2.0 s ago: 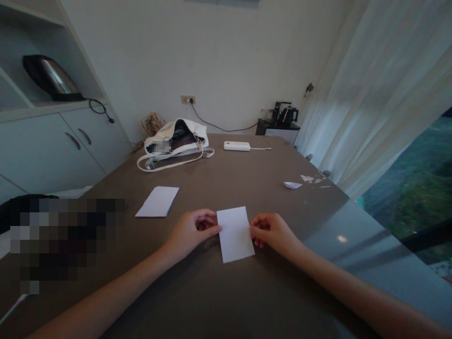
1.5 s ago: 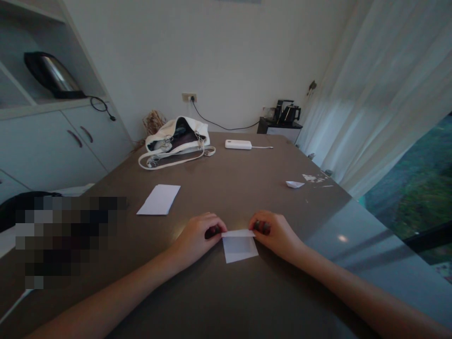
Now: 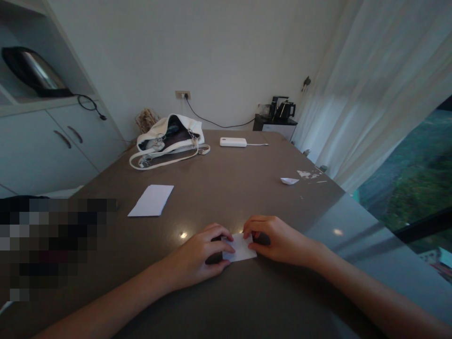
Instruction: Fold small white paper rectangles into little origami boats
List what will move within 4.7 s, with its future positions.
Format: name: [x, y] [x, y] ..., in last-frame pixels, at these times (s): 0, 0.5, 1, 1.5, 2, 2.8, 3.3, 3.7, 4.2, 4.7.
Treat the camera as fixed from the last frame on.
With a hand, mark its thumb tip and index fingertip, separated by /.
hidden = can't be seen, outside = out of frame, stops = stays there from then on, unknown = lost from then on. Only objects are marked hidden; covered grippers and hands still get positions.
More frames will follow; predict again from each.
left hand: [227, 261]/[236, 257] [226, 263]/[235, 259] [226, 263]/[234, 260] [226, 263]/[234, 259] [226, 262]/[235, 249] [226, 244]/[221, 246] [225, 249]/[221, 241] [223, 250]/[223, 241] [229, 260]/[236, 246] [233, 248]/[237, 250]
right hand: [253, 245]/[245, 240] [252, 251]/[246, 243] [252, 251]/[239, 241] [251, 251]/[238, 243] [255, 247]/[245, 241] [253, 254]/[253, 244] [253, 254]/[252, 237] [250, 246]/[245, 236] [243, 232]/[245, 233] [242, 248]/[245, 243]

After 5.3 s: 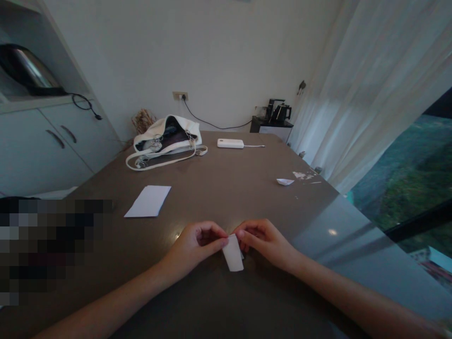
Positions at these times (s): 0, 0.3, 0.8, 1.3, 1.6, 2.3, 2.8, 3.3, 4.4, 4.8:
small white paper sheet: [234, 252] [232, 252] [233, 252] [234, 250] [234, 250] [234, 248] [231, 245] [233, 239] [237, 250] [236, 250]
left hand: [229, 241]/[228, 241] [229, 239]/[229, 233] [227, 239]/[228, 242] [229, 240]/[228, 243] [228, 239]/[223, 246] [227, 235]/[223, 239] [230, 237]/[224, 253] [230, 241]/[224, 259] [231, 250]/[229, 240] [233, 263]/[228, 239]
right hand: [234, 238]/[231, 243] [232, 245]/[232, 245] [231, 239]/[233, 244] [233, 237]/[232, 241] [234, 237]/[233, 241] [235, 236]/[234, 240] [234, 233]/[237, 241] [236, 228]/[237, 235] [237, 240]/[233, 240] [230, 245]/[234, 243]

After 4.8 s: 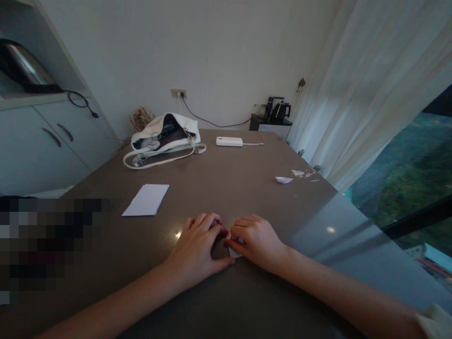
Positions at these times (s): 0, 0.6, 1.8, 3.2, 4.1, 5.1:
small white paper sheet: [234, 248] [234, 246] [229, 247] [225, 245] [225, 246] [226, 248]
left hand: [232, 261]/[227, 238] [232, 275]/[228, 237] [231, 264]/[224, 254] [219, 241]/[214, 234] [220, 242]/[226, 241] [217, 245]/[227, 246]
right hand: [228, 243]/[232, 241] [231, 249]/[236, 247] [239, 230]/[233, 234] [230, 256]/[224, 238] stops

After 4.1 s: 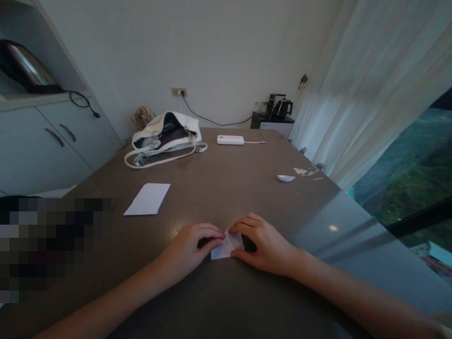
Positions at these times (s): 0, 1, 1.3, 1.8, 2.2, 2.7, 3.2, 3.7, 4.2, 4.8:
left hand: [222, 241]/[228, 241] [219, 244]/[229, 245] [219, 244]/[229, 246] [220, 245]/[229, 248] [221, 244]/[229, 248] [220, 234]/[225, 236] [216, 247]/[220, 236] [216, 248]/[226, 245] [221, 251]/[226, 248] [221, 251]/[226, 248]
right hand: [233, 255]/[229, 236] [234, 255]/[227, 237] [233, 254]/[228, 238] [233, 255]/[227, 239] [233, 254]/[227, 239] [233, 255]/[229, 243] [233, 256]/[226, 240] [237, 237]/[239, 229] [235, 234]/[235, 233] [238, 243]/[234, 247]

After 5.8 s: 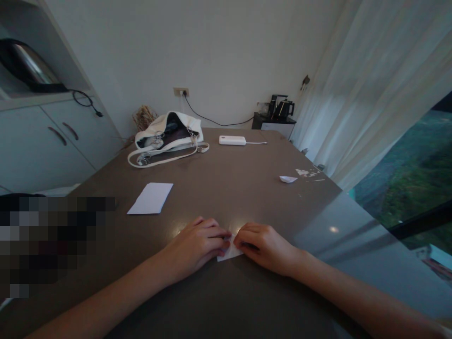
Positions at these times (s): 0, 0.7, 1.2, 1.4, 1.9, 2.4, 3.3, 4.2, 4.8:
right hand: [241, 244]/[237, 252] [239, 245]/[235, 248] [258, 246]/[243, 248] [258, 244]/[243, 245] [259, 256]/[253, 256] [252, 256]/[239, 249] [256, 252]/[255, 257] [240, 252]/[236, 253] [237, 244]/[235, 244]

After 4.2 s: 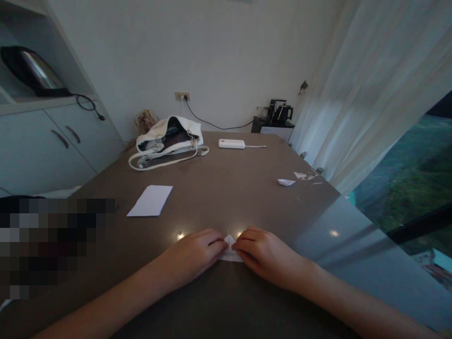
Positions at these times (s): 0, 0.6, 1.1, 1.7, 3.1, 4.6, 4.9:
left hand: [221, 250]/[224, 251] [224, 243]/[224, 245] [222, 241]/[224, 244] [221, 243]/[223, 240] [222, 244]/[221, 244] [230, 243]/[232, 241] [229, 239]/[231, 244]
right hand: [238, 254]/[234, 255] [236, 246]/[234, 246] [242, 253]/[233, 255] [253, 252]/[247, 261] [237, 248]/[238, 244] [233, 240]/[232, 242] [232, 238]/[232, 240]

